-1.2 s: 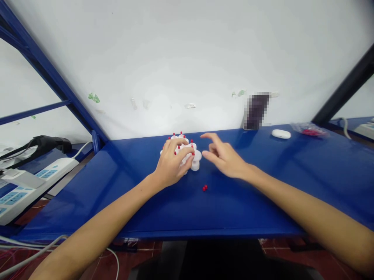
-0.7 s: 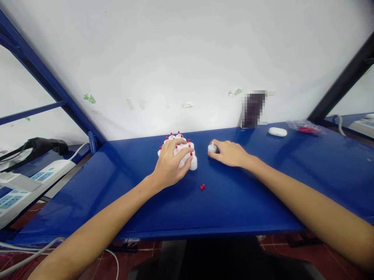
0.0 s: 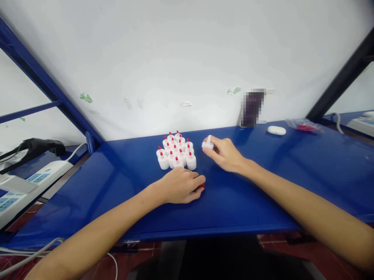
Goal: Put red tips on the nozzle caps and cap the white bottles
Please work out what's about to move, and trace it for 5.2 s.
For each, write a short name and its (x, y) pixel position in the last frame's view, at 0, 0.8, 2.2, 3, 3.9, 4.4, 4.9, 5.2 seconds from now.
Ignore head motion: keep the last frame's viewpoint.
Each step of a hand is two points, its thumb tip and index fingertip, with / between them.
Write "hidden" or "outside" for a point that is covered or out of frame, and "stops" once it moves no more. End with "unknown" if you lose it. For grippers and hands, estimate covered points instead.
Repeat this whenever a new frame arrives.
white nozzle cap: (207, 144) (204, 166) (198, 159) hidden (193, 175) stops
white nozzle cap: hidden (210, 149) (210, 149) (210, 149) (209, 150) (205, 162) (200, 165) (194, 165)
small red tip: (203, 185) (195, 163) hidden hidden (190, 170) (190, 170) (190, 170) hidden
small red tip: (202, 187) (202, 187) (202, 187) (202, 187) (204, 189) (189, 154) (193, 157) (193, 154)
left hand: (201, 188)/(196, 187) (193, 165)/(195, 163) (191, 166)/(197, 164) (192, 161)/(196, 159) (206, 191)/(198, 188) (187, 158)/(190, 155) (190, 163)/(195, 157) (193, 169)/(194, 154)
right hand: (203, 149)/(204, 149) (201, 173)/(203, 168) (192, 165)/(193, 164) (192, 158)/(195, 163) (207, 153)/(211, 152) (204, 167)/(204, 165) (197, 174)/(204, 167) (192, 172)/(200, 170)

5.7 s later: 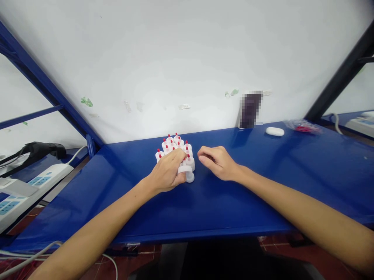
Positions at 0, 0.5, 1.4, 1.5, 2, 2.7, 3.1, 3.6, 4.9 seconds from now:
small red tip: hidden hidden (192, 177) (192, 178) (193, 176) (195, 172) (197, 169) (199, 166) (191, 173)
left hand: (185, 168)/(185, 166) (192, 176)/(182, 164) (182, 168)/(181, 164) (183, 171)/(182, 166) (186, 171)/(184, 168) (192, 180)/(193, 177) (195, 179)/(195, 179) (186, 171)/(190, 169) (152, 144)/(150, 142)
right hand: (199, 158)/(202, 163) (198, 158)/(201, 163) (193, 183)/(188, 174) (193, 184)/(189, 176) (193, 184)/(195, 183) (195, 184)/(197, 179) (198, 186)/(199, 179) (201, 179)/(198, 175) (199, 164)/(208, 165)

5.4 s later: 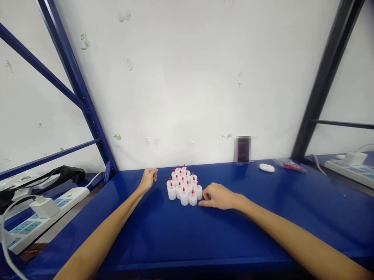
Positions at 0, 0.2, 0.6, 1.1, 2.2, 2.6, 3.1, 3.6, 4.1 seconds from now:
white nozzle cap: (198, 192) (198, 192) (198, 192) (198, 192) (199, 197) (200, 199) (204, 206) (209, 214) (217, 220)
small red tip: (198, 184) (198, 184) (198, 184) (198, 184) (200, 205) (193, 196) hidden hidden hidden
left hand: (161, 169)/(161, 167) (161, 169)/(161, 170) (163, 172)/(155, 178) (192, 216)/(185, 219) (207, 211)/(205, 211) (199, 198)/(196, 200) (201, 209)/(205, 220) (210, 222)/(203, 223) (196, 210)/(193, 212)
right hand: (201, 204)/(212, 205) (204, 200)/(210, 202) (204, 195)/(207, 200) (202, 195)/(199, 193) (199, 211)/(207, 210) (198, 209)/(197, 197) (199, 209)/(202, 210) (202, 228)/(207, 223) (204, 220)/(217, 225)

